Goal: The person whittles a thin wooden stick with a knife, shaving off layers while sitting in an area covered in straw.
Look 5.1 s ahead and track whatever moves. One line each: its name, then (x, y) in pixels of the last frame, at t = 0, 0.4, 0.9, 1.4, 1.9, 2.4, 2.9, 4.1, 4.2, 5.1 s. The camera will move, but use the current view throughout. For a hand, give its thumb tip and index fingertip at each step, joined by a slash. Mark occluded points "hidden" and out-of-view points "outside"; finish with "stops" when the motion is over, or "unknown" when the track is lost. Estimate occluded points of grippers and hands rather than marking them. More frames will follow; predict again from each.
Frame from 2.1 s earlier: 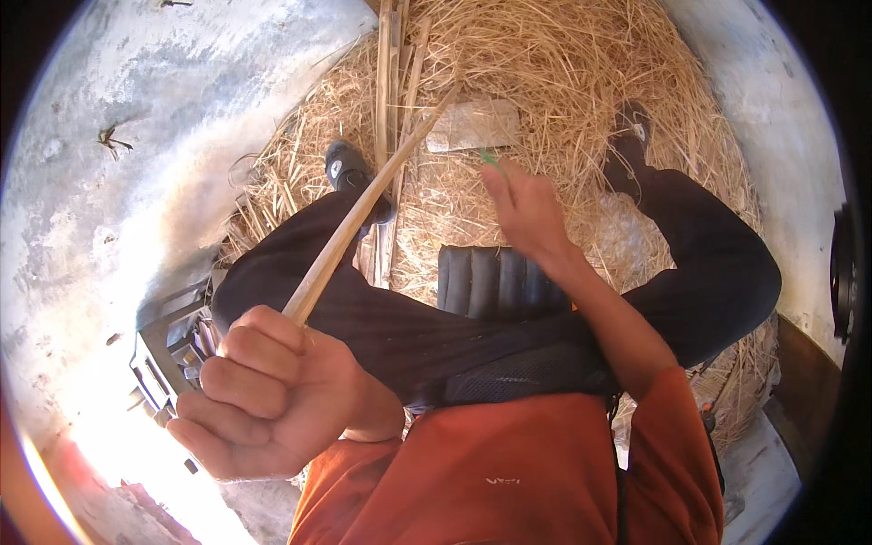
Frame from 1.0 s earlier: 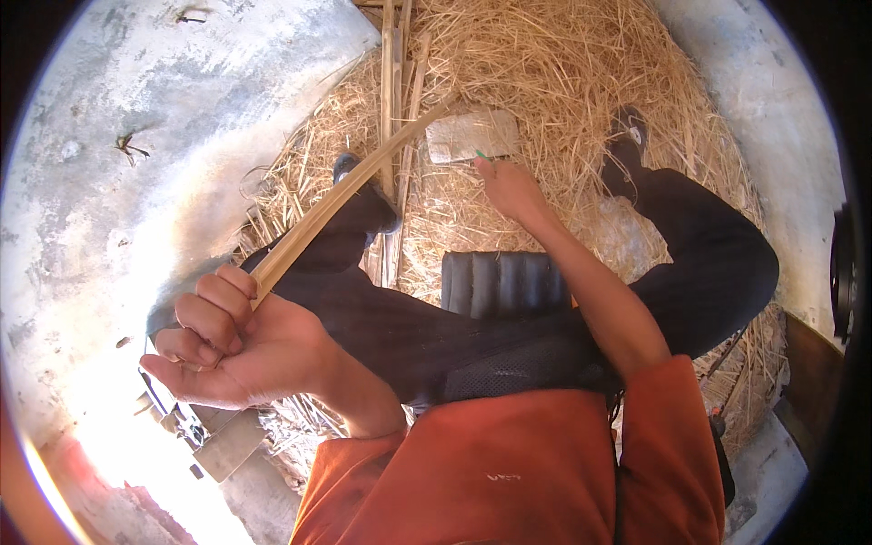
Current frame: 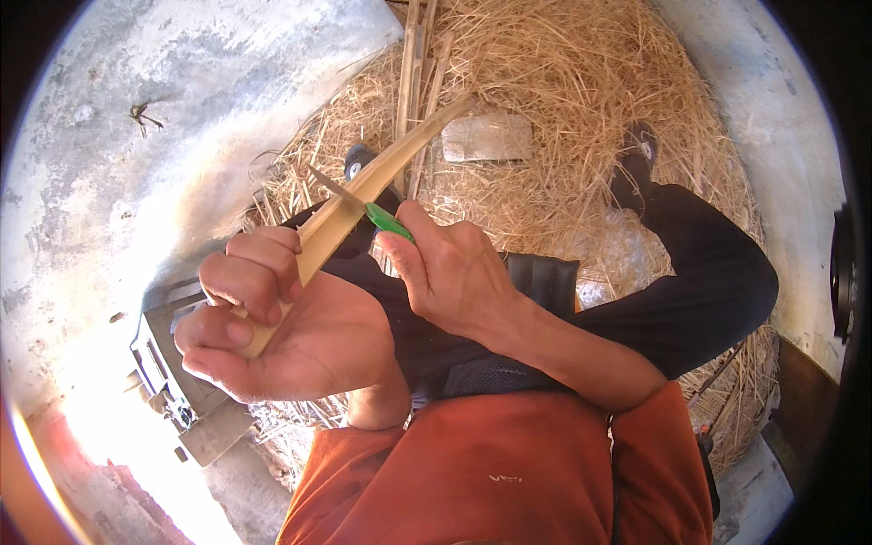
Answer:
long bamboo strip: (368, 187) (358, 205) (370, 190) (368, 194) (355, 214) (376, 225) (420, 187) (383, 171) (383, 170) (401, 168)
green-handled knife: (377, 215) (462, 157) (393, 197) (459, 144) (429, 139) (463, 133) (499, 150) (492, 166) (520, 161) (483, 128)
left hand: (198, 332)/(257, 345) (200, 337)/(263, 350) (197, 354)/(269, 349) (199, 329)/(258, 328) (154, 345)/(222, 321) (124, 287)/(216, 271) (117, 245)/(226, 225) (133, 305)/(209, 314) (134, 307)/(212, 318) (143, 297)/(231, 292)
right hand: (385, 239)/(409, 236) (456, 183)/(477, 186) (405, 218)/(424, 224) (459, 157)/(478, 165) (440, 151)/(457, 164) (476, 134)/(475, 174) (502, 151)/(505, 147) (488, 165)/(491, 160) (506, 157)/(509, 161) (485, 148)/(484, 167)

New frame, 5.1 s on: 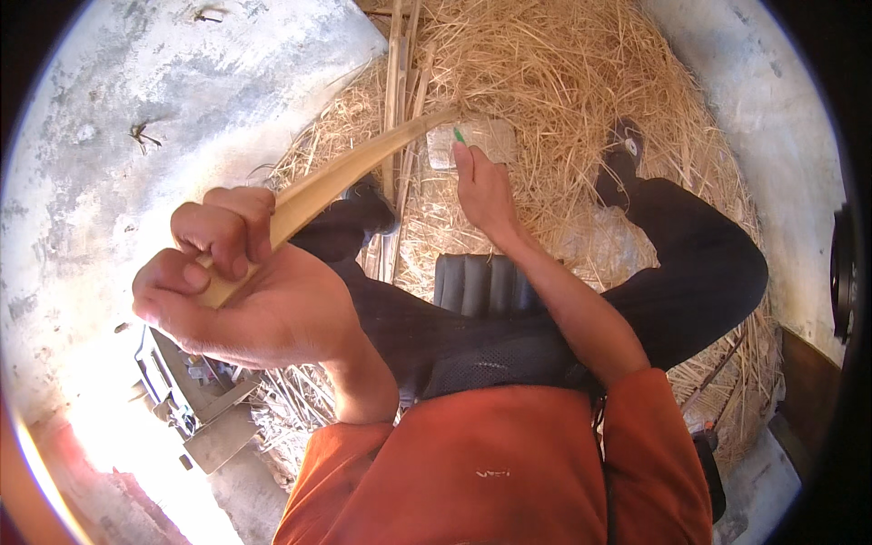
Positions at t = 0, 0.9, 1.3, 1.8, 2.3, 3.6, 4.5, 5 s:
long bamboo strip: (337, 177) (321, 195) (312, 212) (306, 213) (324, 199) (339, 213) (315, 191) (325, 199)
green-handled knife: (458, 135) (338, 247) (349, 221) (522, 190) (367, 215) (369, 258) (392, 208) (438, 188)
left hand: (141, 282)/(207, 280) (152, 335)/(215, 309) (152, 320)/(215, 303) (159, 325)/(224, 295) (167, 324)/(239, 306) (145, 371)/(239, 340) (122, 328)/(211, 313) (144, 321)/(230, 344)
right hand: (459, 153)/(462, 172) (348, 280)/(378, 268) (363, 249)/(393, 233) (515, 195)/(520, 202) (397, 246)/(414, 242) (381, 291)/(411, 283) (402, 225)/(410, 227) (430, 203)/(448, 204)

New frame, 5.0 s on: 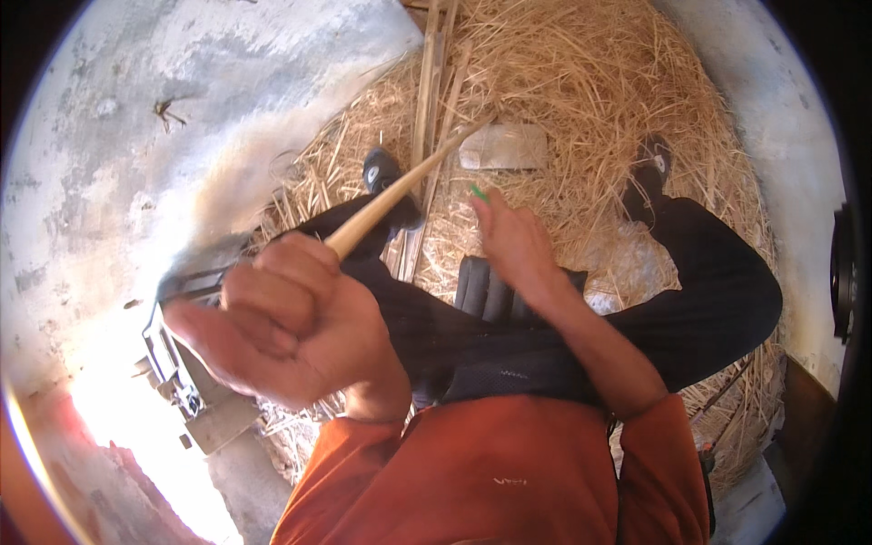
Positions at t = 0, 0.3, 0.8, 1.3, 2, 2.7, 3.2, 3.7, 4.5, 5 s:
long bamboo strip: (386, 202) (404, 181) (387, 185) (383, 194) (377, 197) (406, 184) (397, 189) (424, 185) (394, 191) (391, 194)
green-handled knife: (477, 192) (454, 196) (432, 204) (469, 164) (456, 187) (538, 167) (428, 207) (481, 172) (432, 225) (423, 203)
left hand: (173, 322)/(268, 348) (199, 341)/(288, 351) (208, 320)/(269, 343) (193, 313)/(252, 344) (175, 325)/(270, 339) (191, 339)/(275, 345) (245, 334)/(286, 353) (297, 357)/(328, 362) (278, 333)/(295, 348) (255, 325)/(285, 338)
right hand: (468, 207)/(485, 209) (472, 218)/(478, 229) (448, 223)/(464, 225) (488, 183)/(486, 194) (456, 201)/(471, 214) (541, 173)/(543, 187) (431, 225)/(452, 237) (484, 180)/(495, 195) (431, 241)/(452, 248) (430, 229)/(452, 234)

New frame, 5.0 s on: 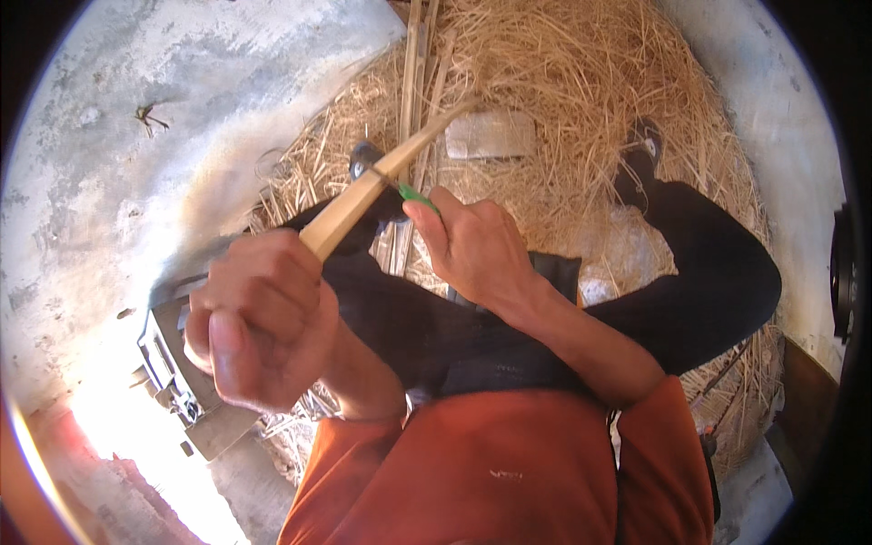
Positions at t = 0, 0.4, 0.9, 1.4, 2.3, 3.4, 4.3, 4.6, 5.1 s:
long bamboo strip: (372, 184) (371, 204) (339, 324) (383, 344) (323, 409) (329, 228) (306, 236) (324, 253) (317, 280)
green-handled knife: (409, 193) (427, 186) (427, 242) (440, 218) (429, 190) (467, 155) (517, 127) (374, 247) (380, 230)
left hand: (235, 330)/(268, 342) (252, 309)/(266, 340) (107, 512)/(169, 534) unknown
right hand: (417, 220)/(440, 224) (425, 200)/(454, 212) (439, 282)/(461, 260) (448, 254)/(481, 249) (455, 231)/(478, 228) (475, 170)/(492, 175) (531, 150)/(530, 160) (398, 286)/(413, 284) (425, 259)/(437, 251)

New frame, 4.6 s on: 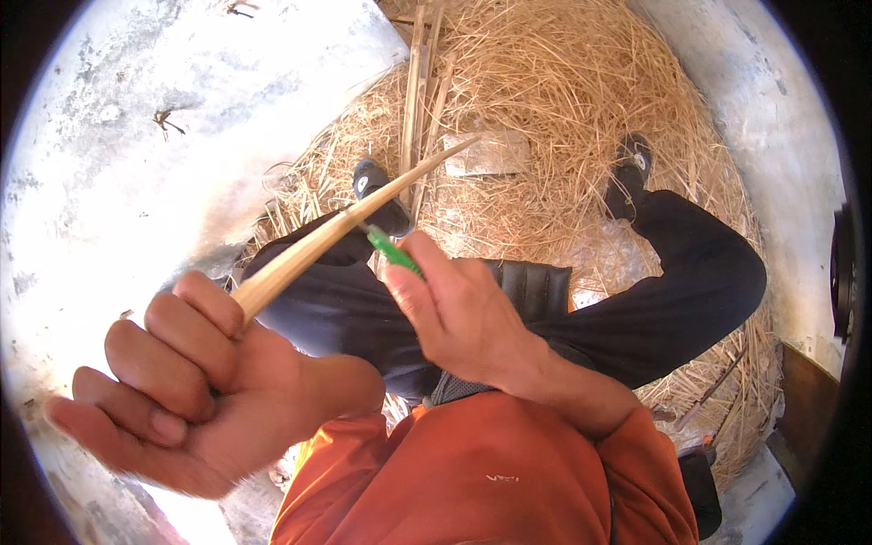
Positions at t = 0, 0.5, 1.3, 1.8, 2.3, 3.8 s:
long bamboo strip: (341, 225) (335, 241) (357, 213) (351, 207) (357, 208) (330, 234)
green-handled knife: (377, 238) (382, 231) (400, 224) (455, 177) (435, 188) (395, 233)
left hand: (70, 409)/(160, 430) (67, 407)/(158, 430) (54, 391)/(158, 428) (63, 362)/(150, 401) (54, 378)/(152, 418) (90, 390)/(138, 402)
right hand: (397, 271)/(411, 273) (422, 257)/(433, 251) (409, 255)/(425, 258) (463, 200)/(472, 212) (444, 203)/(453, 217) (402, 261)/(427, 265)

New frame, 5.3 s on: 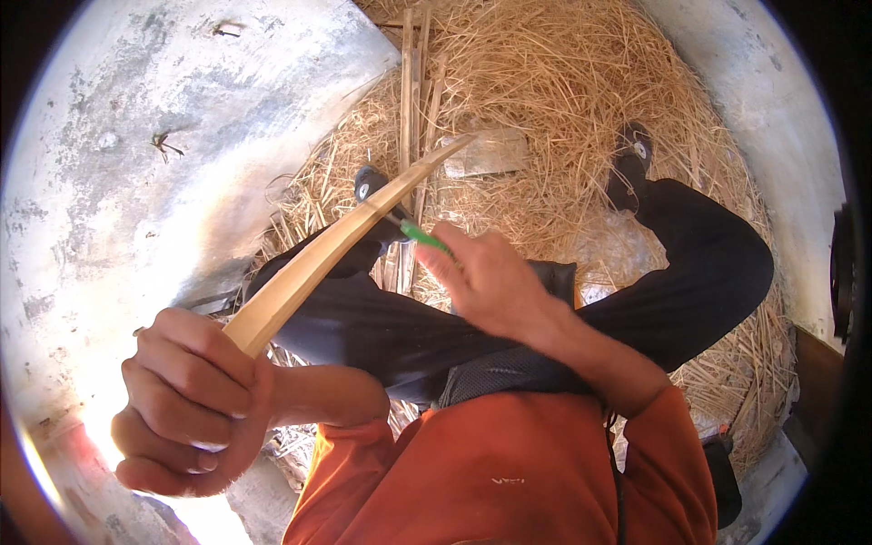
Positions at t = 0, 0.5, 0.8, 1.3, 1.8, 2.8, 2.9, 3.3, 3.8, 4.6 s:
long bamboo strip: (346, 232) (334, 227) (339, 258) (349, 257) (350, 268) (364, 269) (363, 272) (392, 261) (359, 273) (346, 359)
green-handled knife: (411, 230) (411, 217) (455, 197) (500, 163) (408, 238) (411, 277) (409, 274) (447, 245) (386, 294) (429, 270)
left hand: (118, 486)/(199, 450) (111, 434)/(181, 426) (127, 428)/(190, 430) (142, 443)/(192, 434) (185, 516)/(218, 462) (161, 488)/(231, 454) (159, 484)/(226, 450) (179, 512)/(261, 470) (153, 494)/(221, 463) (169, 497)/(238, 461)
right hand: (426, 252)/(443, 256) (425, 241)/(440, 242) (454, 209)/(472, 215) (504, 178)/(514, 189) (422, 264)/(442, 265) (410, 309)/(433, 298) (422, 290)/(442, 282) (462, 279)/(471, 281) (399, 333)/(424, 325) (424, 300)/(459, 292)

